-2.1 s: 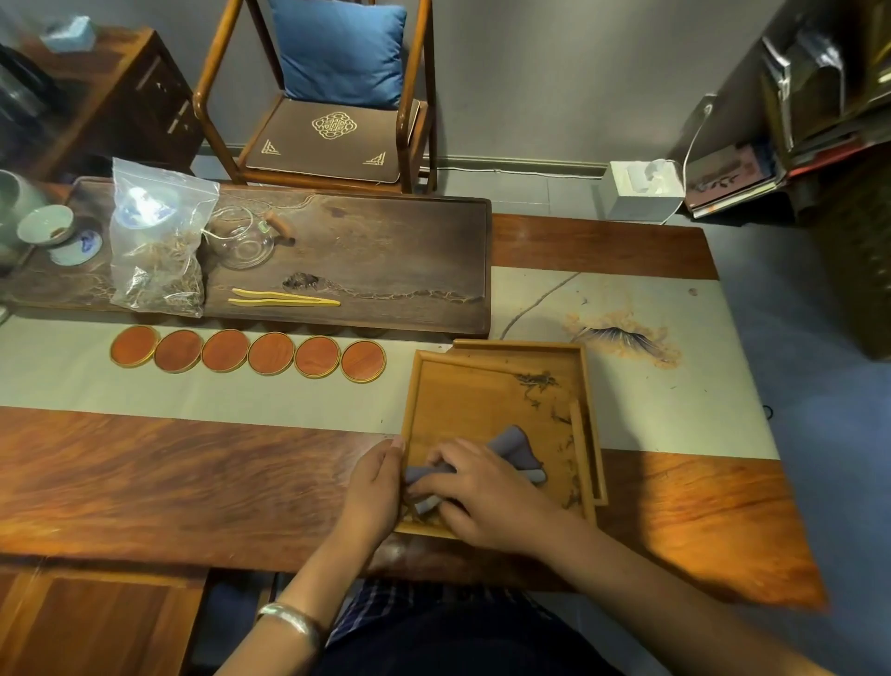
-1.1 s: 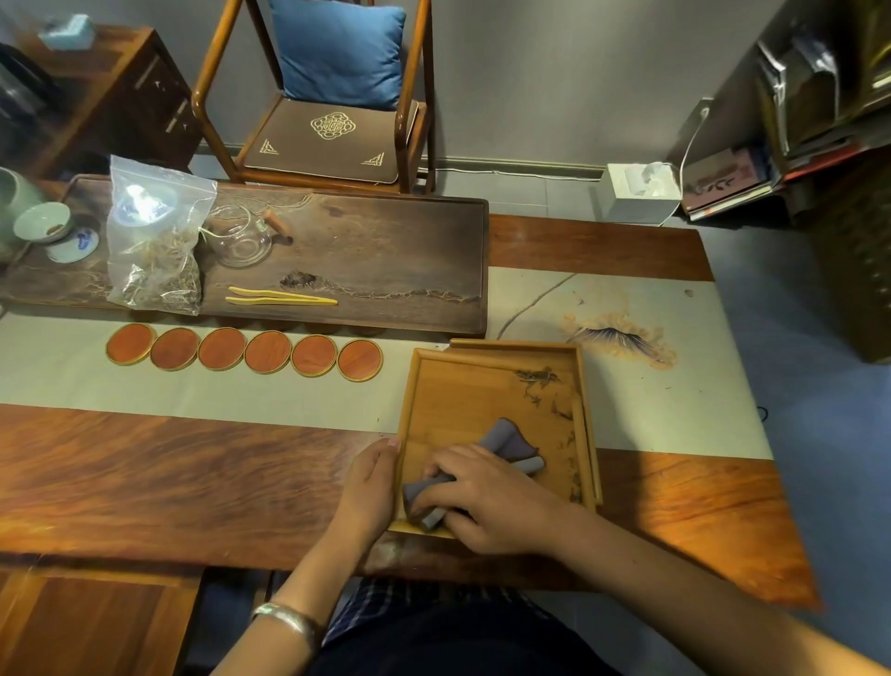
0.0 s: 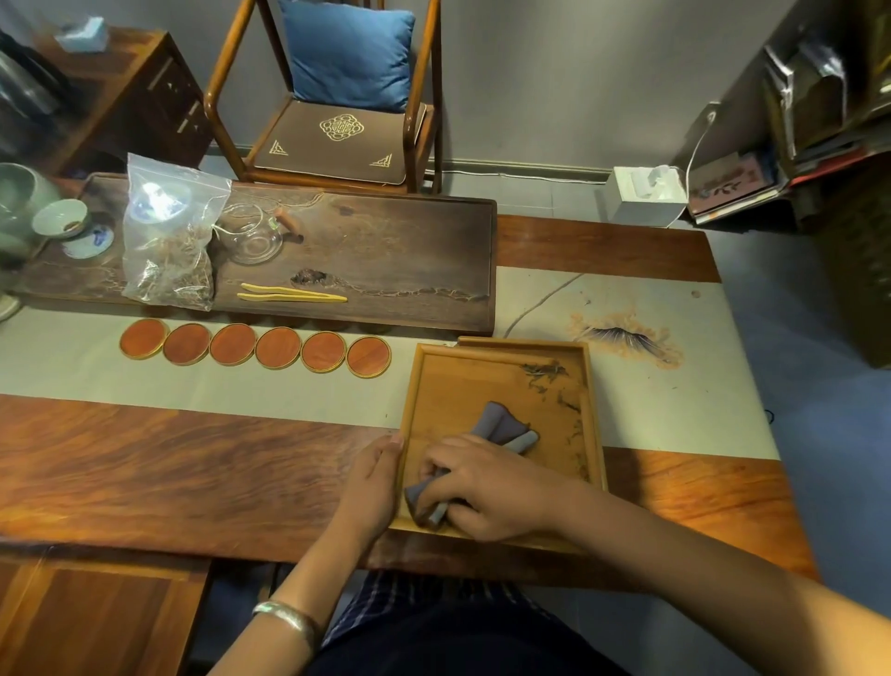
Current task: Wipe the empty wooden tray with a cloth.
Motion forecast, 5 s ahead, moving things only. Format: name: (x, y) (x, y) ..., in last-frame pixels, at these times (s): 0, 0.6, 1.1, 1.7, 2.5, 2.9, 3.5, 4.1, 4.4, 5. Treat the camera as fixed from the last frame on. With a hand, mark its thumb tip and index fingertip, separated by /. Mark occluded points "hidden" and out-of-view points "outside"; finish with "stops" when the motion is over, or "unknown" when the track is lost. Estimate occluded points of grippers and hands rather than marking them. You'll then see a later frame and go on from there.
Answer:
square bamboo tray: (498, 446) (496, 431) (484, 437) (488, 443) (468, 425) (467, 429) (472, 434) (463, 434) stops
folded gray-purple cloth: (476, 456) (468, 443) (515, 451) (505, 425) (557, 409) (555, 485) (581, 451) (527, 494) (540, 467) (517, 455)
left hand: (398, 432)/(404, 467) (395, 424)/(403, 455) (386, 429)/(394, 467) (389, 430)/(397, 466) (364, 424)/(371, 463) (367, 427)/(373, 462) (370, 427)/(376, 467) (364, 431)/(368, 472) stops
right hand: (448, 500)/(421, 504) (435, 486)/(413, 491) (489, 500)/(465, 504) (471, 469)/(446, 466) (527, 440)/(498, 437) (522, 505)/(488, 491) (547, 458)/(521, 441) (491, 511)/(462, 490) (527, 477)/(501, 449) (498, 458)/(478, 428)

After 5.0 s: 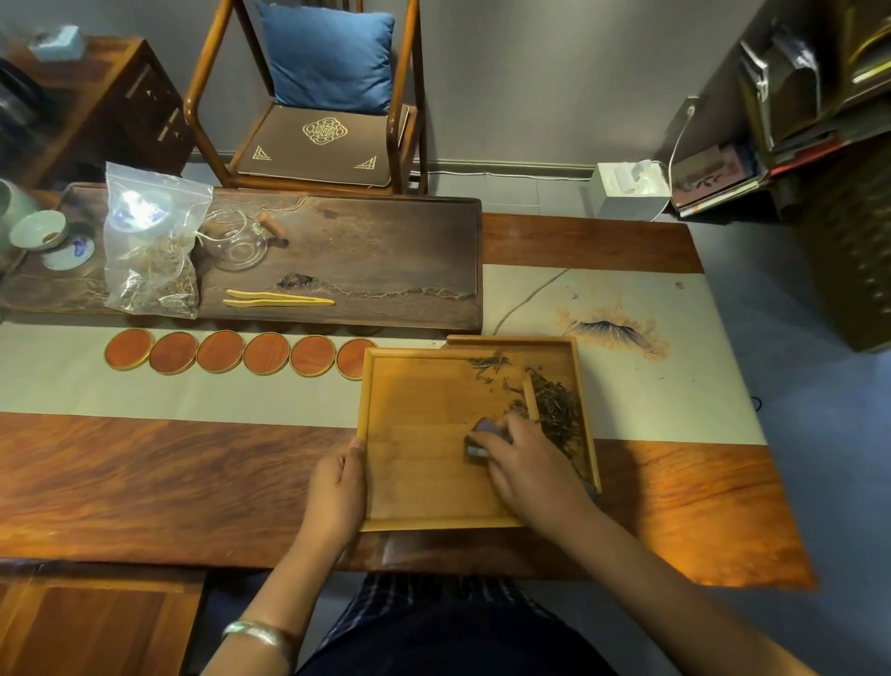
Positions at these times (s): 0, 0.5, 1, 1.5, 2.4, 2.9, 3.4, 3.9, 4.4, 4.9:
square bamboo tray: (454, 438) (468, 437) (458, 429) (453, 429) (456, 432) (460, 433) (470, 453) stops
folded gray-purple cloth: (508, 450) (475, 446) (475, 471) (564, 442) (572, 442) (539, 473) (546, 409) (510, 476) (540, 427) (473, 445)
left hand: (355, 435)/(364, 475) (368, 433)/(372, 475) (359, 429)/(366, 468) (354, 425)/(352, 467) (359, 426)/(358, 466) (365, 426)/(361, 467) (377, 435)/(368, 479) (371, 439)/(366, 480) (368, 445)/(362, 487) (370, 447)/(369, 488)
right hand: (490, 454)/(469, 425) (456, 444)/(440, 413) (460, 481)/(436, 453) (542, 447)/(527, 423) (537, 442)/(524, 422) (529, 487)/(508, 466) (534, 410)/(527, 390) (487, 482)/(468, 457) (525, 415)/(522, 396) (458, 455)/(445, 426)

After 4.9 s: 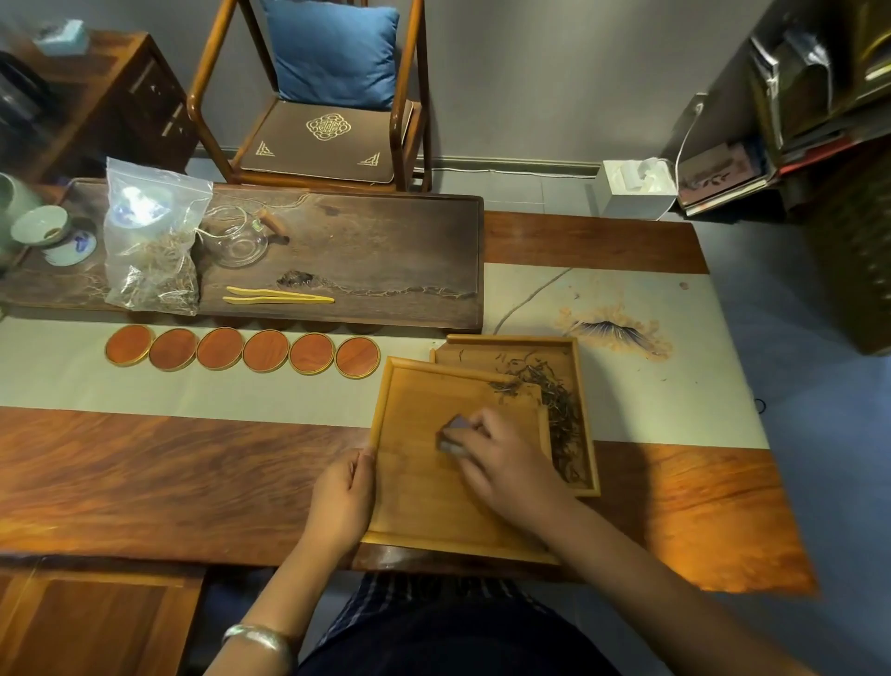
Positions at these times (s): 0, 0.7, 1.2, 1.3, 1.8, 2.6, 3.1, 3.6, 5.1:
square bamboo tray: (462, 457) (465, 461) (465, 460) (468, 459) (457, 461) (461, 456) (460, 463) (464, 474) (455, 481)
folded gray-purple cloth: (471, 446) (522, 397) (496, 412) (471, 422) (540, 430) (560, 463) (567, 442) (552, 458) (548, 433)
left hand: (367, 446)/(365, 487) (369, 449)/(367, 495) (371, 446)/(365, 488) (373, 444)/(367, 485) (364, 444)/(361, 485) (369, 438)/(361, 483) (358, 449)/(358, 491) (366, 453)/(369, 499) (356, 472)/(358, 516)
right hand: (455, 456)/(442, 426) (510, 398)/(507, 383) (486, 414)/(481, 392) (461, 424)/(456, 405) (528, 400)/(527, 389) (535, 429)/(532, 414) (541, 407)/(538, 392) (537, 431)/(538, 417) (533, 406)/(536, 393)

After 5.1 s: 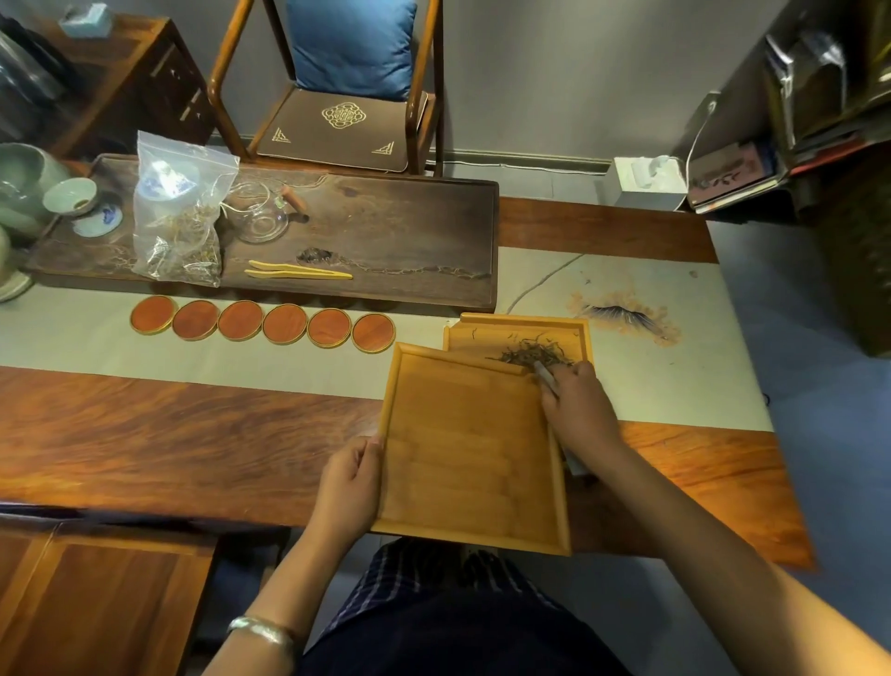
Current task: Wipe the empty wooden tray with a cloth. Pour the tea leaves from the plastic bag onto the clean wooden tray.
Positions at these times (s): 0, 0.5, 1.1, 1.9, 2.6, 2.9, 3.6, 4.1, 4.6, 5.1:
square bamboo tray: (469, 446) (474, 437) (401, 411) (361, 383) (372, 375) (379, 369) (349, 423) (335, 411) (335, 425) (336, 426)
folded gray-purple cloth: (558, 407) (594, 422) (483, 282) (443, 287) (444, 280) stops
left hand: (376, 433)/(377, 474) (370, 431)/(369, 472) (295, 416)/(307, 453) (259, 366)/(271, 405) (268, 357)/(286, 390) (276, 353)/(286, 386) (240, 447)/(259, 451) (240, 417)/(241, 421) (246, 423)/(223, 433) (247, 414)/(228, 426)
right hand: (545, 379)/(547, 368) (583, 381)/(585, 382) (454, 263)/(452, 273) (438, 261)/(438, 249) (469, 259)/(475, 253) (452, 342)/(450, 349) (421, 423)/(424, 429) (389, 415)/(395, 416) (388, 428)/(391, 425) (383, 426)/(393, 427)

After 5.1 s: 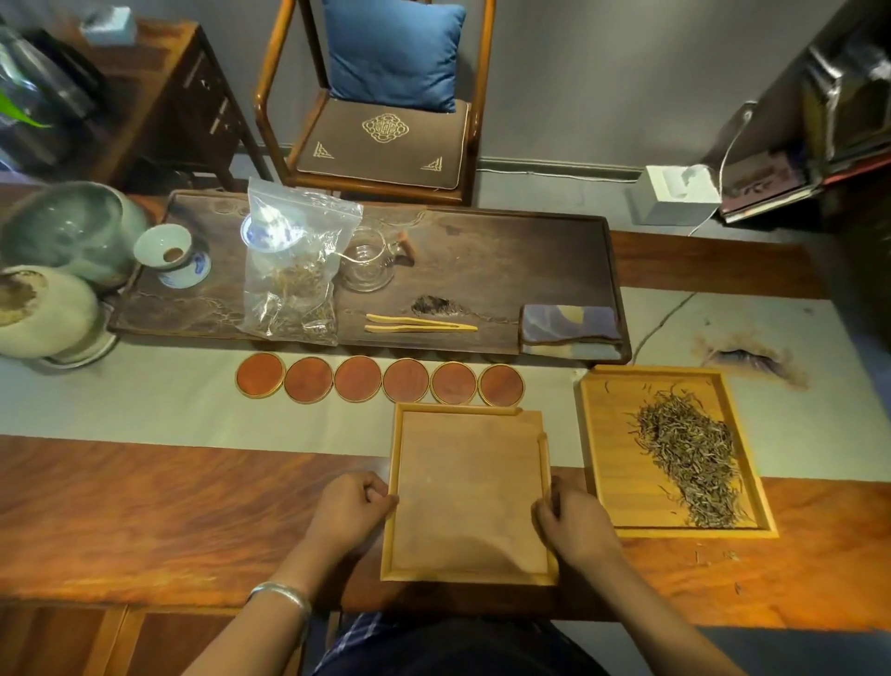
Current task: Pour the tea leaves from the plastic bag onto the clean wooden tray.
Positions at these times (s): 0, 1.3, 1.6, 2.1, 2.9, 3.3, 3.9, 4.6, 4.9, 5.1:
clear plastic bag of tea leaves: (297, 263) (312, 257) (367, 316) (436, 433) (440, 400) (495, 388) (467, 477) (464, 471) (475, 476) (472, 463)
left hand: (393, 493)/(382, 511) (281, 322)/(269, 301) (329, 391)/(317, 363) (396, 485)/(408, 448) (364, 459)/(372, 427) (447, 394)/(449, 405) (465, 427)/(469, 457) (466, 446)/(477, 472) (400, 443)/(401, 476) (409, 433)/(416, 468)
right hand: (538, 498)/(546, 497) (318, 306)/(334, 302) (376, 362)/(400, 357) (469, 330)/(460, 343) (482, 362)/(479, 369) (463, 398)/(484, 397) (461, 444)/(455, 471) (468, 448)/(470, 484) (559, 428)/(561, 464) (548, 431)/(558, 471)

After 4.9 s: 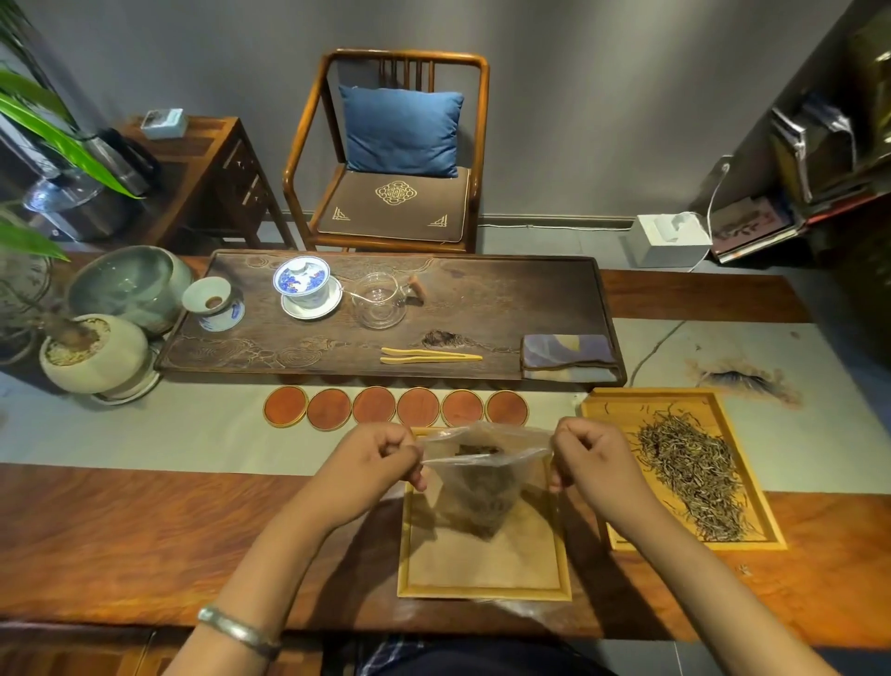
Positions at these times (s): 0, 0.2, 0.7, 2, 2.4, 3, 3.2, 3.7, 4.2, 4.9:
clear plastic bag of tea leaves: (482, 478) (478, 466) (457, 458) (512, 552) (493, 591) (486, 588) (485, 586) (464, 579) (469, 565) (486, 517)
left hand: (414, 447)/(415, 474) (422, 438)/(429, 466) (447, 433)/(451, 463) (485, 647)/(481, 588) (484, 663)/(477, 639) (478, 629)/(469, 629) (474, 616)/(470, 611) (467, 595)/(469, 590) (429, 592)/(418, 566) (443, 520)/(430, 507)
right hand: (554, 432)/(557, 460) (545, 434)/(554, 466) (424, 524)/(455, 456) (499, 575)/(500, 545) (501, 588)/(511, 576) (507, 580)/(498, 594) (507, 577)/(494, 592) (501, 616)/(499, 625) (507, 599)/(511, 596) (532, 517)/(530, 515)

